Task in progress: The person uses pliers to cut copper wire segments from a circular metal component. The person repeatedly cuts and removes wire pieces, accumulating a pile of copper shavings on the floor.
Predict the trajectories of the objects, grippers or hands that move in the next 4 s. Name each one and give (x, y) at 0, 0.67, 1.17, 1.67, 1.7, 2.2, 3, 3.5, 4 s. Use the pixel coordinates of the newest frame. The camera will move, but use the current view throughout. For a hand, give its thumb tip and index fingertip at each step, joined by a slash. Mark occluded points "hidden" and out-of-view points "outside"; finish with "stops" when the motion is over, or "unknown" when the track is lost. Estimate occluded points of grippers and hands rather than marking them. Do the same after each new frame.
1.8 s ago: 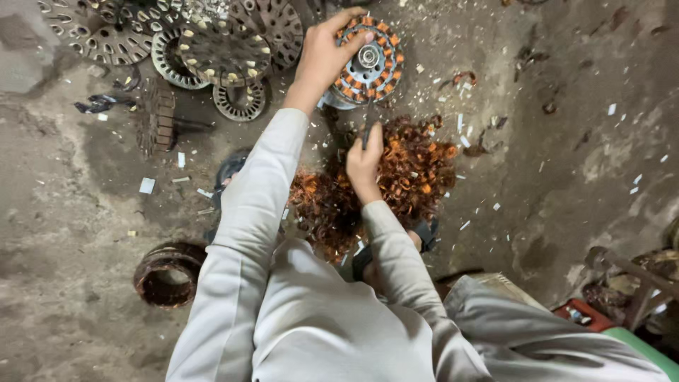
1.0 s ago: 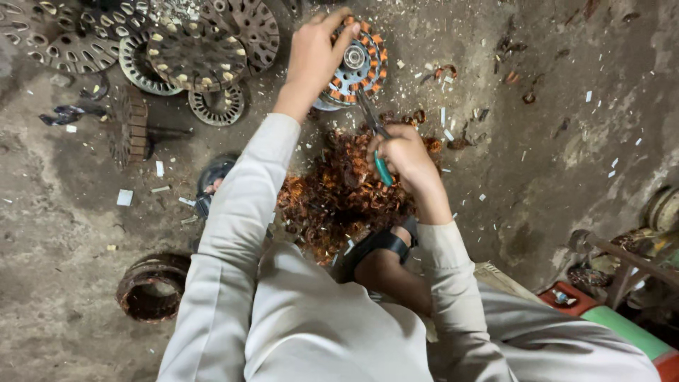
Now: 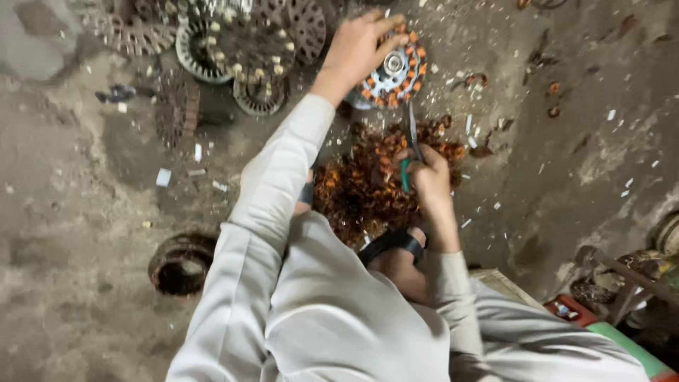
green-handled pliers: (413, 143) (393, 132) (430, 136) (416, 134) (415, 140) (435, 135) (441, 142) (412, 141) (436, 143)
round metal stator with copper coils: (390, 67) (397, 66) (402, 72) (398, 74) (397, 78) (407, 76) (414, 78) (404, 81) (412, 83)
left hand: (406, 46)/(401, 24) (412, 39)/(404, 16) (413, 47)/(400, 26) (411, 56)/(399, 31) (413, 56)/(400, 31) (422, 57)/(413, 31) (425, 53)/(400, 31) (416, 60)/(401, 40) (417, 59)/(394, 43)
right hand: (413, 169)/(401, 160) (381, 152)/(381, 143) (441, 159)/(425, 157) (416, 155)/(406, 149) (420, 160)/(409, 155) (446, 155)/(435, 156) (441, 164)/(430, 156) (405, 153)/(402, 151) (438, 161)/(424, 154)

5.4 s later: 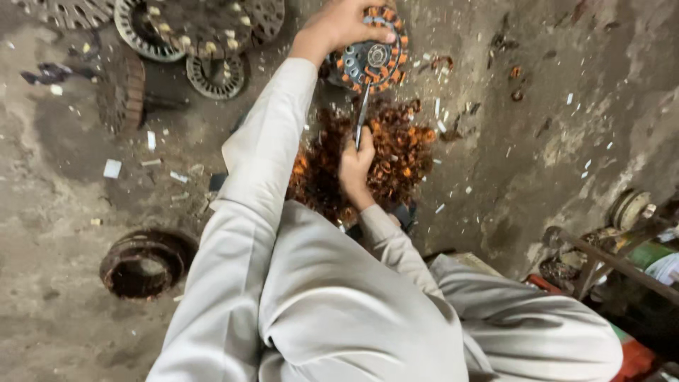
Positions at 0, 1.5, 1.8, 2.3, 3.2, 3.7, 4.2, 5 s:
green-handled pliers: (361, 120) (403, 104) (392, 93) (397, 107) (368, 98) (394, 117) (387, 100) (398, 108)
round metal stator with copper coils: (373, 53) (374, 34) (372, 35) (373, 33) (369, 29) (380, 38) stops
left hand: (394, 37)/(382, 4) (377, 9)/outside (375, 14)/outside (379, 12)/outside (374, 2)/outside (392, 23)/outside (389, 20)/outside (390, 20)/outside
right hand: (356, 134)/(355, 129) (404, 125)/(394, 123) (395, 120)/(386, 120) (403, 125)/(392, 121) (364, 105)/(378, 90) (392, 143)/(381, 133) (379, 118)/(376, 104) (403, 127)/(393, 127)

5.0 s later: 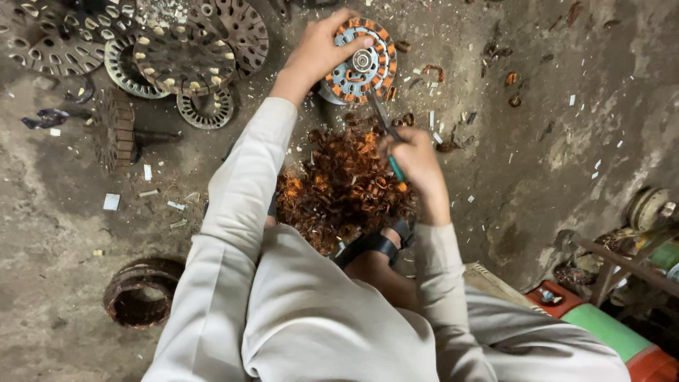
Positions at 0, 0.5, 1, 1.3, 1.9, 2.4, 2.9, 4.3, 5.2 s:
green-handled pliers: (386, 127) (384, 126) (368, 121) (370, 108) (390, 133) (400, 132) (373, 126) (386, 125) (386, 123)
round metal stator with copper coils: (361, 60) (370, 63) (365, 51) (363, 44) (370, 57) (373, 61) hidden (374, 63) (376, 61)
left hand: (371, 43)/(356, 16) (376, 42)/(352, 35) unknown
right hand: (393, 146)/(382, 146) (382, 144)/(378, 146) (362, 126)/(377, 109) (362, 122)/(381, 104) (367, 148)/(369, 135) (401, 149)/(389, 146) (367, 136)/(371, 125) (384, 145)/(381, 139) (387, 142)/(384, 145)

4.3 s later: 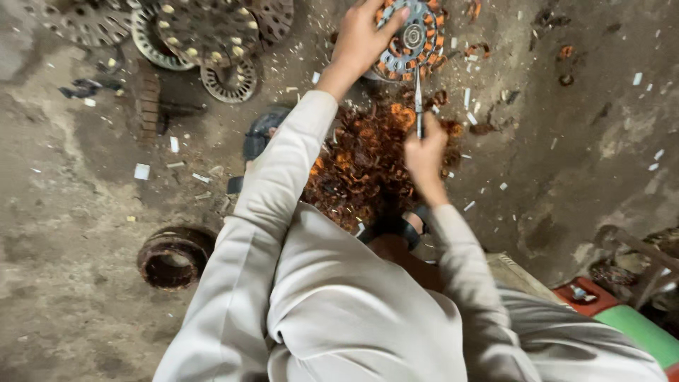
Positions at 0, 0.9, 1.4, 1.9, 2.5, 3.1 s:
green-handled pliers: (418, 107) (418, 105) (413, 109) (402, 114) (363, 153) (382, 160)
round metal stator with copper coils: (410, 38) (412, 37) (405, 43) (398, 49) (360, 92) (358, 89)
right hand: (415, 129)/(411, 122) (417, 126)/(414, 128) (403, 130)/(403, 129) (396, 143)/(399, 138) (362, 180)/(365, 177) (383, 162)/(378, 168)

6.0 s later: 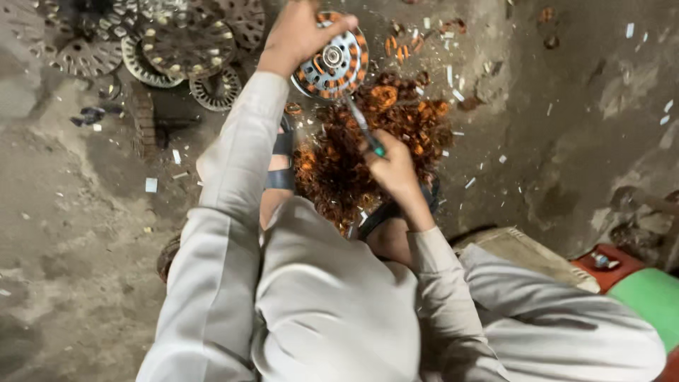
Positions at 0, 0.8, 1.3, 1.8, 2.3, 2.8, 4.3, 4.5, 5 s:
green-handled pliers: (364, 126) (346, 98) (346, 128) (378, 107) (363, 108) (396, 91) (384, 89) (383, 84) (383, 82)
round metal stator with copper coils: (331, 56) (335, 56) (337, 56) (341, 50) (336, 54) (332, 45) (316, 46) stops
right hand: (370, 148)/(363, 141) (351, 129)/(354, 115) (338, 159)/(340, 148) (387, 138)/(376, 131) (359, 121)/(360, 107) (405, 115)/(400, 114) (398, 111)/(397, 115) (389, 109)/(384, 105) (396, 113)/(389, 111)

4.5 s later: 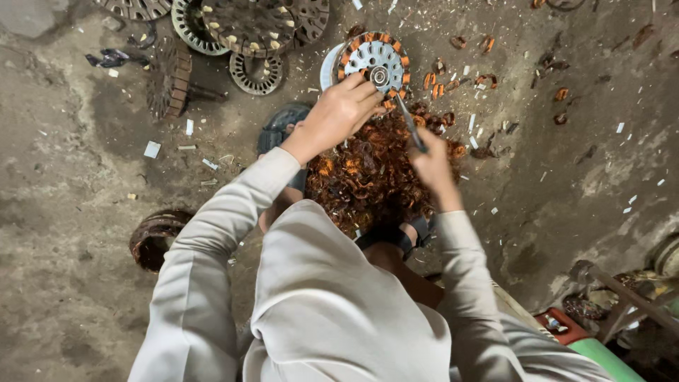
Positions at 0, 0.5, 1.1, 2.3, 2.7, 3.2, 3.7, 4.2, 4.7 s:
green-handled pliers: (411, 125) (412, 124) (446, 192) outside (607, 212) (504, 248) (487, 256) (493, 267) (482, 268)
round metal stator with copper coils: (375, 72) (374, 72) (405, 62) (335, 64) (345, 71) (370, 67) (381, 63) (385, 67) (390, 67)
left hand: (377, 111)/(379, 95) (366, 110)/(377, 89) (419, 114)/(430, 103) (339, 50)/(328, 8) (339, 116)/(359, 43) (361, 87)/(345, 55) (372, 89)/(360, 59) (371, 88)/(360, 72) (398, 83)/(392, 54)
right hand: (410, 149)/(406, 144) (417, 155)/(410, 151) (467, 177)/(467, 167) outside (572, 268)/(566, 248) (519, 291)/(513, 272) (502, 298)/(497, 276) (503, 304)/(499, 278) (498, 309)/(492, 287)

